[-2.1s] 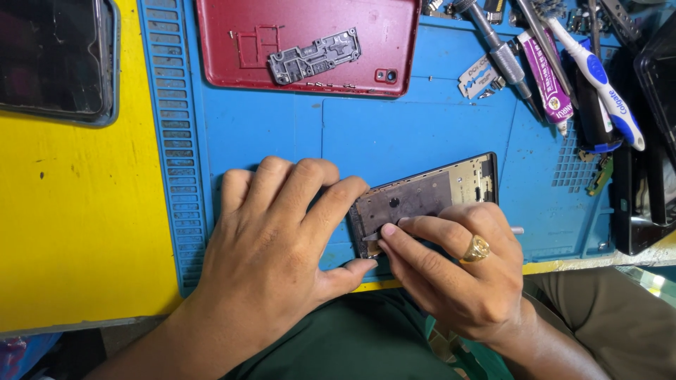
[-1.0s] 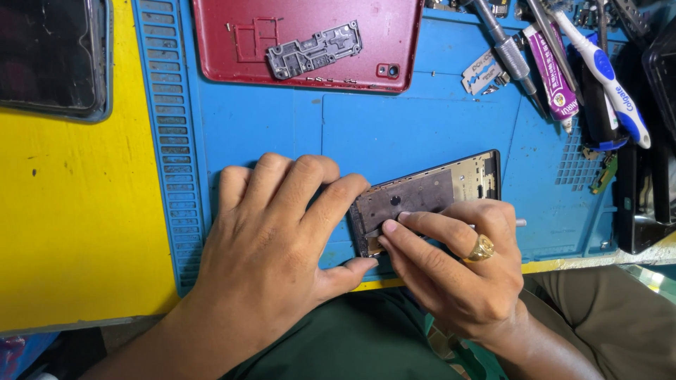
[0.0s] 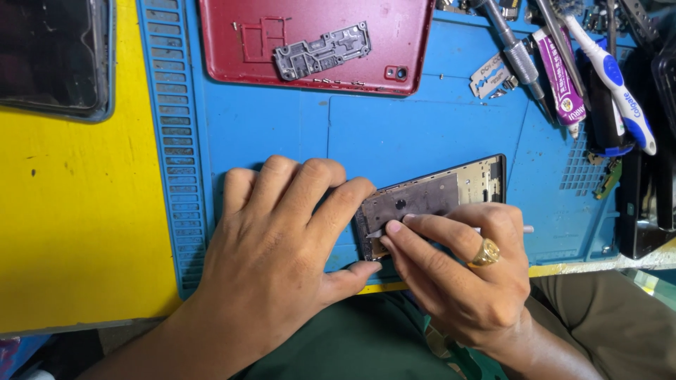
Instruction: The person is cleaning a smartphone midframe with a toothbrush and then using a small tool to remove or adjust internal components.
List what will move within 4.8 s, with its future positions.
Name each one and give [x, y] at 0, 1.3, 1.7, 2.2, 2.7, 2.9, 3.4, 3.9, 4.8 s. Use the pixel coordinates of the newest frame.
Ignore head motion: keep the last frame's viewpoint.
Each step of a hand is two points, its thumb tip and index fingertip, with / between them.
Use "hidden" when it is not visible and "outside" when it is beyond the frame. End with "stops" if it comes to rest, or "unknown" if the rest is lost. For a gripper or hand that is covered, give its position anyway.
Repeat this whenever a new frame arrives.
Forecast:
thin silver craft knife: [527, 229] [529, 216] [530, 210] [534, 166] [528, 142] [527, 148] [516, 146] [513, 160] [515, 204]
left hand: [367, 273]/[362, 192] [370, 277]/[362, 193] [371, 279]/[362, 192] [375, 273]/[362, 194] [381, 263]/[363, 189] [383, 263]/[362, 187] [378, 269]/[357, 186] [374, 262]/[355, 188] [370, 271]/[353, 192]
right hand: [391, 238]/[393, 225] [391, 226]/[393, 213] [390, 226]/[391, 212] [396, 227]/[387, 205] [399, 215]/[386, 191] [404, 221]/[389, 198] [395, 216]/[383, 199] [388, 212]/[377, 203] [380, 219]/[377, 207]

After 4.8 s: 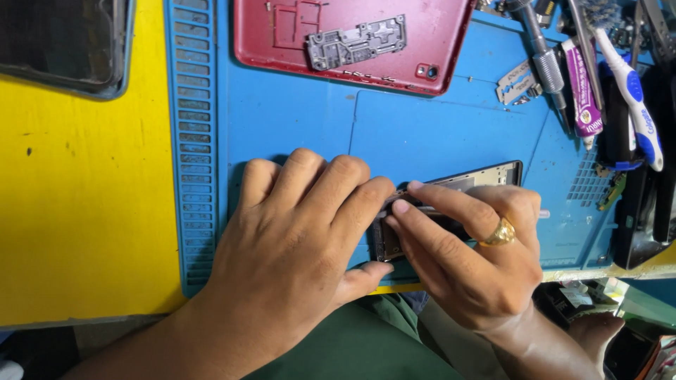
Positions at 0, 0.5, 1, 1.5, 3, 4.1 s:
thin silver craft knife: [543, 214] [466, 264] [542, 267] [545, 262] [545, 253] [544, 272]
left hand: [379, 273]/[374, 193] [379, 231]/[389, 190] [380, 226]/[389, 190] [379, 224]/[388, 192] [376, 207]/[396, 191] [374, 222]/[396, 194]
right hand: [399, 221]/[397, 209] [423, 263]/[421, 248] [406, 263]/[404, 245] [404, 262]/[402, 246] [418, 270]/[409, 253] [414, 263]/[408, 251]

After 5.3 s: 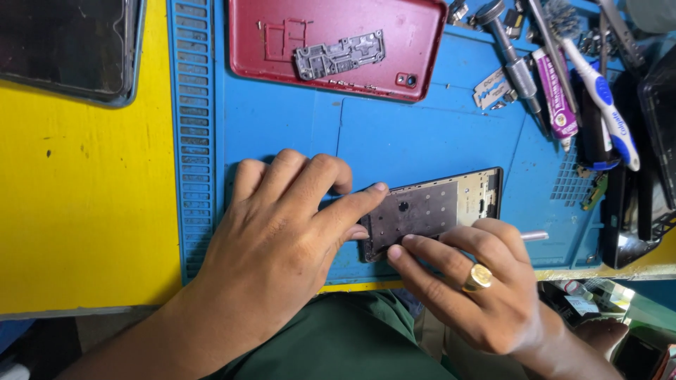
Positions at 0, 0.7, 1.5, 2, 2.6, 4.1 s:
thin silver craft knife: [532, 236] [537, 255] [535, 248] [537, 245] [549, 226] [559, 229]
right hand: [413, 272]/[395, 250] [408, 272]/[395, 254] [416, 272]/[391, 250] [415, 270]/[394, 249] [433, 274]/[405, 249] [440, 262]/[417, 242]

